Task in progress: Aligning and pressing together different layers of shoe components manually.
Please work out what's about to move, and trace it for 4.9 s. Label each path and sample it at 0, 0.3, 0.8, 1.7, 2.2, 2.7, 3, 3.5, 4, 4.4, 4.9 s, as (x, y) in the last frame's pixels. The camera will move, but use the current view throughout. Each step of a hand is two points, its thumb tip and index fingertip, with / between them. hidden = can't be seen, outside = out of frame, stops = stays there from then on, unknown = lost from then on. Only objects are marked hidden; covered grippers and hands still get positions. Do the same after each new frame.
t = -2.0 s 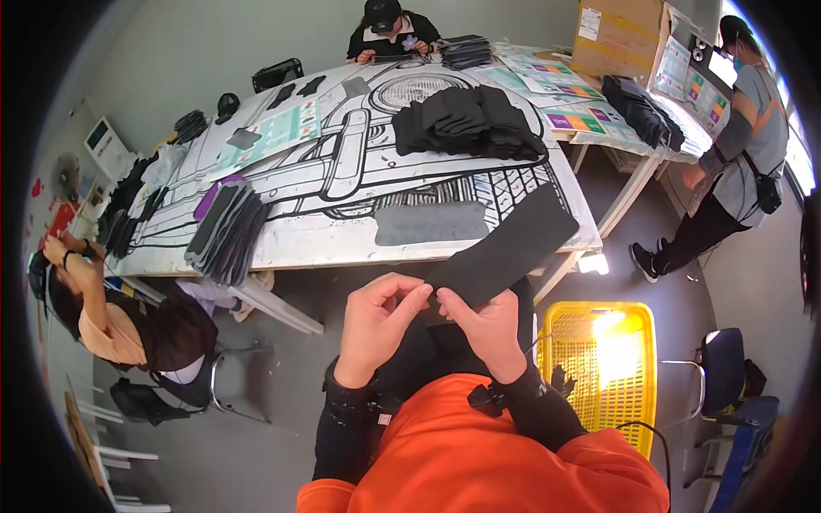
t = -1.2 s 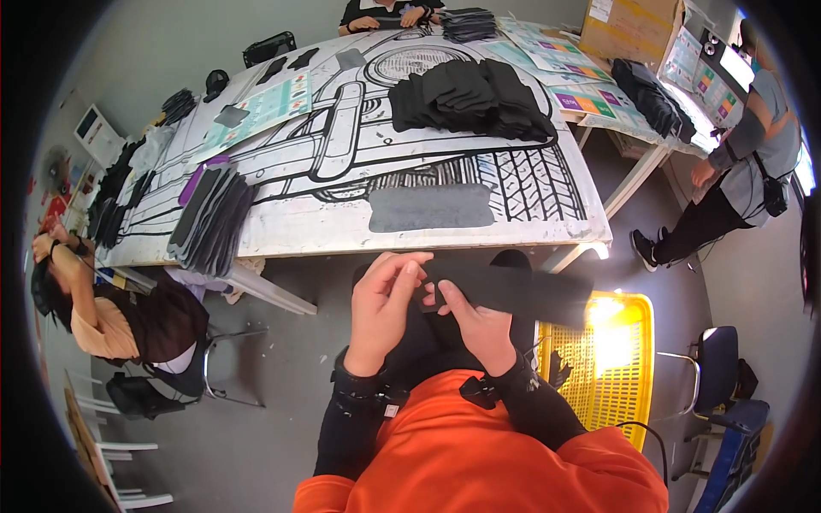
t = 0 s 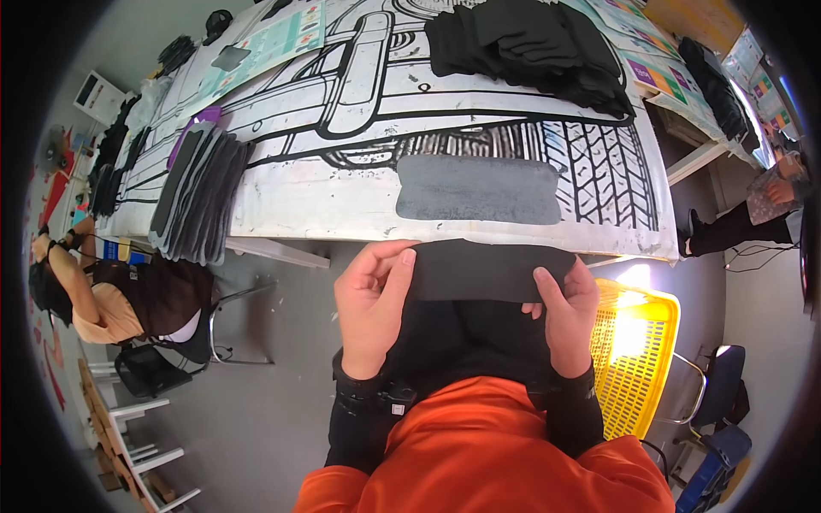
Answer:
black fabric panel: (485, 271) (478, 259) (476, 191) (476, 196) (476, 196) (476, 196) (479, 196) (479, 198) (479, 201) (472, 225) (470, 219)
left hand: (397, 251)/(412, 245) (398, 241)/(395, 226) (405, 187)/(394, 178) (408, 194)/(403, 183) (409, 193)/(404, 183) (409, 193)/(404, 184) (411, 194)/(408, 184) (397, 198)/(391, 190) stops
right hand: (537, 268)/(538, 255) (537, 263)/(536, 251) (541, 199)/(545, 190) (538, 205)/(539, 192) (540, 205)/(540, 190) (538, 205)/(539, 191) (542, 205)/(542, 191) (532, 216)/(558, 180) (541, 224)/(566, 183) (571, 225)/(595, 196) (563, 226)/(567, 197)

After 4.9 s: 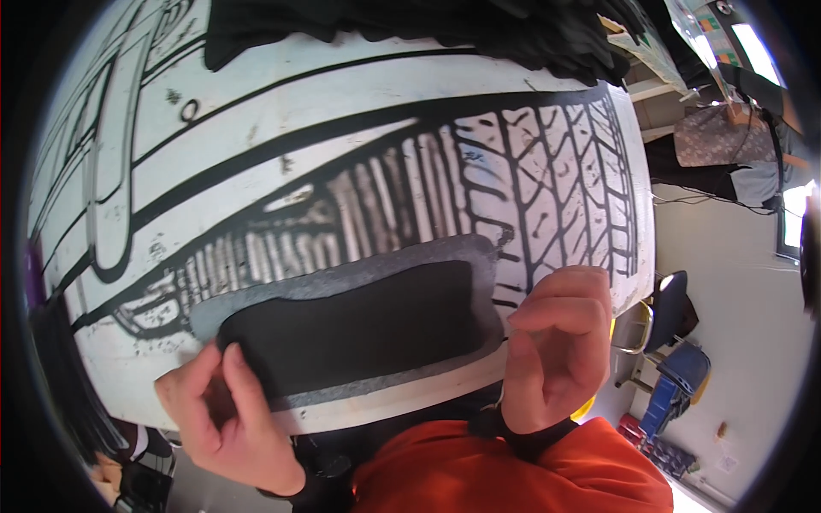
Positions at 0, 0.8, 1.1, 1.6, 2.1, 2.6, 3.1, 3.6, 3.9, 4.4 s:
black fabric panel: (351, 330) (427, 294) (424, 306) (403, 308) (415, 302) (405, 303) (328, 324) (322, 322) (316, 316) (339, 328)
left hand: (228, 353)/(213, 346) (262, 336)/(239, 328) (265, 348)/(240, 343) (242, 383)/(228, 379) (268, 369)/(252, 380) (262, 369)/(239, 378) (256, 362)/(236, 325) (237, 333)/(230, 314) (257, 338)/(230, 304) (267, 317)/(224, 295)
right hand: (513, 346)/(525, 315) (279, 350)/(229, 322) (272, 335)/(252, 326) (271, 332)/(265, 327) (270, 330)/(258, 326) (268, 346)/(243, 328) (399, 365)/(386, 334) (364, 358)/(360, 315) (356, 365)/(366, 304) (362, 360)/(366, 303)

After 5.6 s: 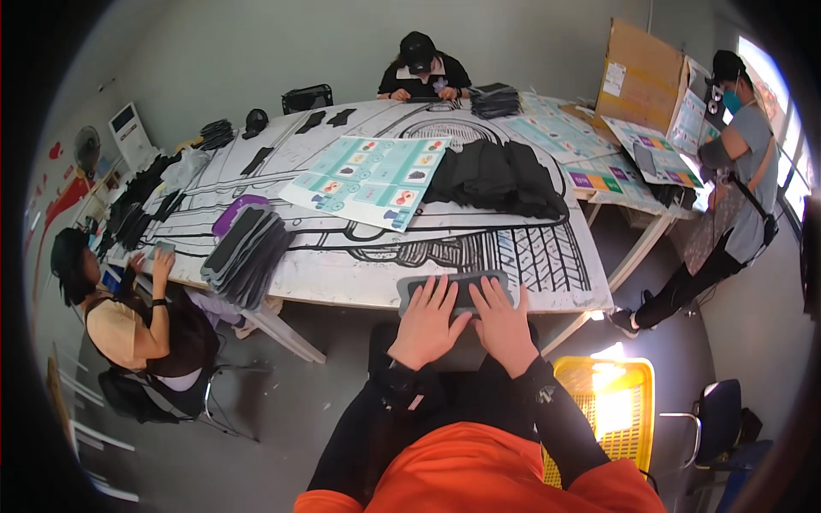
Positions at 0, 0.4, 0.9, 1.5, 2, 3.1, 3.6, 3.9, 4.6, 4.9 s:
black fabric panel: (459, 291) (437, 332) (353, 269) (231, 220) (237, 236) stops
gray fabric panel: (458, 277) (443, 350) (367, 282) (242, 230) (245, 243) stops
teal printed sheet: (369, 177) (369, 177) (369, 177) (369, 177) (369, 177) (369, 177) (369, 177) (369, 177) (362, 181) (371, 160)
left hand: (464, 312)/(451, 278) (394, 326)/(400, 331) (325, 292)/(322, 287) (210, 231)/(211, 229) (300, 215)/(293, 206) (388, 232)/(389, 248) (390, 234)/(387, 248) (387, 232)/(388, 247) (382, 238)/(388, 248) (379, 245)/(383, 247)
right hand: (476, 318)/(476, 284) (481, 327)/(463, 308) (474, 280)/(459, 260) (507, 268)/(502, 263) (510, 270)/(505, 265) (388, 393)/(379, 371) (397, 377)/(384, 362) (395, 371)/(377, 359) (402, 198)/(400, 205) (384, 175)/(378, 175)

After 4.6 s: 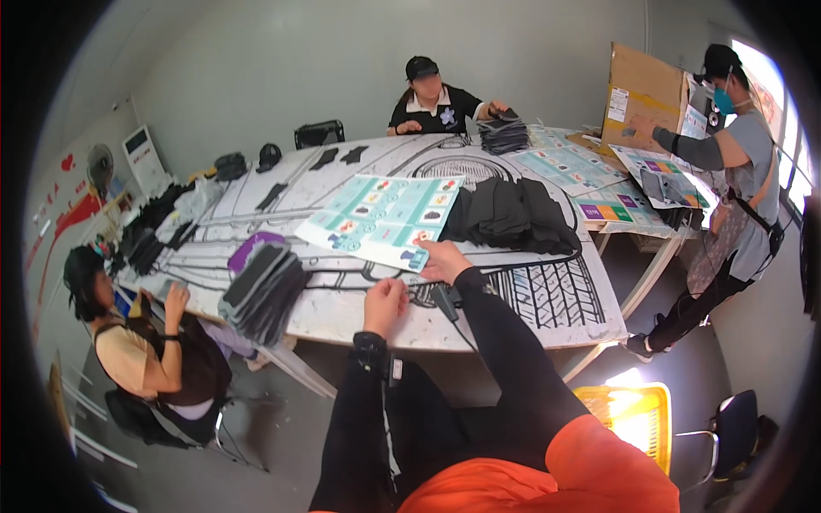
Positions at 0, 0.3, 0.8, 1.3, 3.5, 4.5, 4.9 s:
teal printed sheet: (382, 218) (394, 197) (504, 128) (570, 173) (615, 177) stops
left hand: (404, 276)/(410, 286) (401, 283)/(405, 285) (401, 278)/(405, 288) (400, 281)/(403, 292) (423, 319)/(426, 320) (411, 296)/(411, 298) (409, 299)/(409, 302)
right hand: (424, 236)/(421, 243) (406, 213)/(399, 213) (535, 170)/(530, 164) (591, 199)/(590, 196) unknown

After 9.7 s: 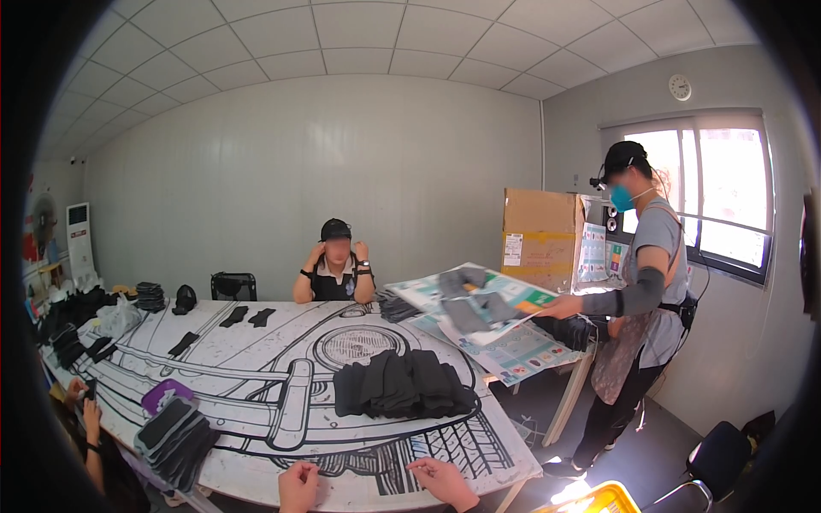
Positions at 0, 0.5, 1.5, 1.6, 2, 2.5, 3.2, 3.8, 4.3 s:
printed sheet with colorful squares: (472, 300) (472, 300) (310, 385) (312, 385) (290, 375) stops
gray fabric panel: (464, 315) (464, 315) (464, 315) (464, 315) (464, 315) (464, 315) (277, 384) (353, 476) (371, 479)
left hand: (313, 466)/(314, 469) (312, 467)/(312, 469) (322, 470)/(321, 469) (323, 470)/(322, 469) (323, 471)/(322, 469) (286, 440)/(278, 424) (266, 401)/(262, 400) (401, 497)/(397, 490) (349, 488)/(352, 482)
right hand: (412, 470)/(409, 466) (412, 471)/(409, 467) (350, 435)/(353, 434) (346, 430)/(349, 427) (319, 412)/(322, 408) (368, 462)/(369, 455) (403, 487)/(401, 483) (420, 482)/(417, 477) (431, 502)/(427, 494)

